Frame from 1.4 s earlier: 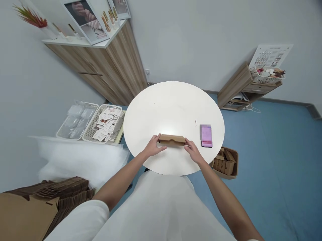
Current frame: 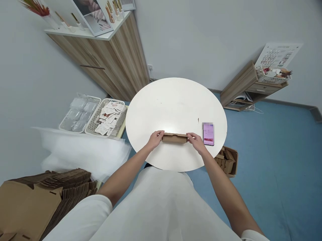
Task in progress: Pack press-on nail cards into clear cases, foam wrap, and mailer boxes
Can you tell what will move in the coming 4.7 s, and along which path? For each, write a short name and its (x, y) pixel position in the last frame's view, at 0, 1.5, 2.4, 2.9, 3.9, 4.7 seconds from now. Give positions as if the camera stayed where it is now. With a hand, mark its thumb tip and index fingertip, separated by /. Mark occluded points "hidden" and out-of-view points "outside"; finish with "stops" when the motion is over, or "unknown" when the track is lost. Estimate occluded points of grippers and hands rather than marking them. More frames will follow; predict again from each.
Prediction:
brown cardboard mailer box: (175, 138) (171, 144) (169, 149) (192, 149) hidden hidden
left hand: (163, 133)/(165, 132) (163, 148)/(160, 140) (158, 147)/(163, 143) (181, 146)/(182, 142) (238, 170)/(235, 163) (168, 155)/(167, 150)
right hand: (188, 135)/(186, 134) (181, 149)/(183, 144) (178, 151)/(180, 149) (202, 156)/(203, 153) (249, 183)/(250, 179) (199, 147)/(202, 141)

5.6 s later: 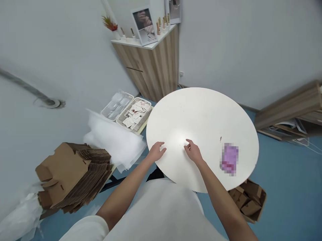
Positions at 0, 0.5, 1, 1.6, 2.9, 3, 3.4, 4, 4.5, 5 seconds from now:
white card with red press-on nails: hidden hidden (138, 109) (135, 112) (179, 150) (183, 154) (188, 159) (185, 159) (181, 159) (167, 144)
left hand: (166, 149)/(165, 144) (136, 127)/(136, 124) (137, 111)/(136, 109) (134, 114)/(134, 113) (174, 152)/(175, 146) (177, 153)/(177, 147) (182, 159)/(181, 152) (181, 159)/(182, 150) (176, 166)/(181, 150) (162, 148)/(165, 137)
right hand: (187, 147)/(186, 141) (151, 127)/(150, 124) (142, 116)/(140, 112) (136, 118)/(135, 113) (182, 151)/(180, 147) (187, 154)/(182, 148) (194, 161)/(190, 155) (187, 170)/(190, 160) (184, 169)/(189, 156) (168, 152)/(174, 141)

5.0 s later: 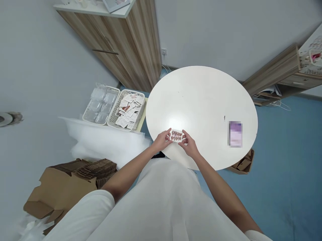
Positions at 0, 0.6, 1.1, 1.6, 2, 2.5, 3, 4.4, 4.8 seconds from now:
white card with red press-on nails: (177, 136) (156, 125) (155, 124) (155, 119) stops
clear hinged plastic case: hidden hidden hidden hidden hidden hidden hidden (97, 96) (96, 104)
left hand: (172, 142)/(173, 129) (153, 131)/(153, 123) (153, 132)/(152, 122) (151, 127)/(151, 118) (152, 127)/(150, 118) (148, 144)/(146, 138) (126, 160)/(126, 152) (80, 97)/(91, 96) (89, 107)/(91, 108)
right hand: (180, 143)/(182, 131) (158, 131)/(161, 121) (157, 131)/(162, 124) (156, 127)/(161, 119) (156, 127)/(161, 119) (164, 136)/(166, 129) (144, 147)/(144, 144) (102, 97)/(103, 91) (101, 106)/(103, 101)

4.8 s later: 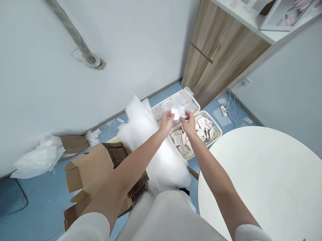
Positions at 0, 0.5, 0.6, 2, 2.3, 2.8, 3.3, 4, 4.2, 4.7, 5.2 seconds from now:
clear hinged plastic case: (178, 112) (183, 175) (185, 185) outside outside outside outside outside outside outside outside
left hand: (174, 114)/(172, 112) (180, 183)/(176, 168) (183, 196)/(181, 178) outside outside outside outside outside outside outside outside/(247, 234)
right hand: (181, 117)/(184, 112) (186, 188)/(190, 179) (188, 198)/(192, 188) outside outside outside outside outside outside outside outside

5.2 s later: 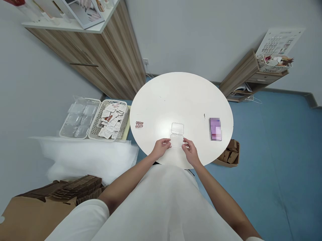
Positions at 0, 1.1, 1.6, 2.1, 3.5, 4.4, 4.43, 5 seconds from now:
white card with red press-on nails: (139, 125) (139, 125) (139, 125) (139, 125) (164, 139) (178, 140) stops
left hand: (171, 143)/(171, 141) (173, 145)/(172, 139) (149, 138)/(149, 132) (136, 130)/(137, 120) (159, 144)/(161, 133) (173, 144)/(176, 135) (173, 144)/(176, 134) (173, 144)/(173, 139)
right hand: (184, 145)/(184, 138) (184, 146)/(183, 140) (167, 140)/(167, 133) (144, 131)/(145, 121) (168, 145)/(169, 134) (182, 145)/(182, 135) stops

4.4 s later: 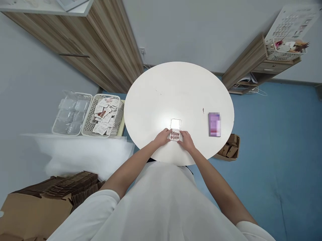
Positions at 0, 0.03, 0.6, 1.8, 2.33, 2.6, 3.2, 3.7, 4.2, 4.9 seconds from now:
white card with red press-on nails: (175, 136) (175, 136) (174, 135) (174, 138) (175, 137) (175, 137) (182, 140) (176, 137) (147, 124) (134, 115)
clear hinged plastic case: (175, 132) (175, 132) (175, 132) (175, 134) (175, 137) (175, 136) (182, 139) (176, 137) (146, 124) (134, 115)
left hand: (170, 140)/(173, 131) (170, 140)/(173, 130) (170, 140)/(170, 135) (168, 139)/(169, 134) (168, 139)/(170, 133) (169, 140)/(170, 134) (179, 145)/(178, 146) (170, 143)/(168, 137) (143, 131)/(142, 125) (132, 119)/(131, 116)
right hand: (179, 141)/(179, 131) (179, 141)/(179, 131) (179, 141)/(181, 132) (182, 132)/(182, 127) (184, 137)/(183, 131) (183, 142)/(184, 136) (188, 144)/(190, 138) (180, 141)/(183, 137) (150, 130)/(154, 124) (136, 120)/(138, 115)

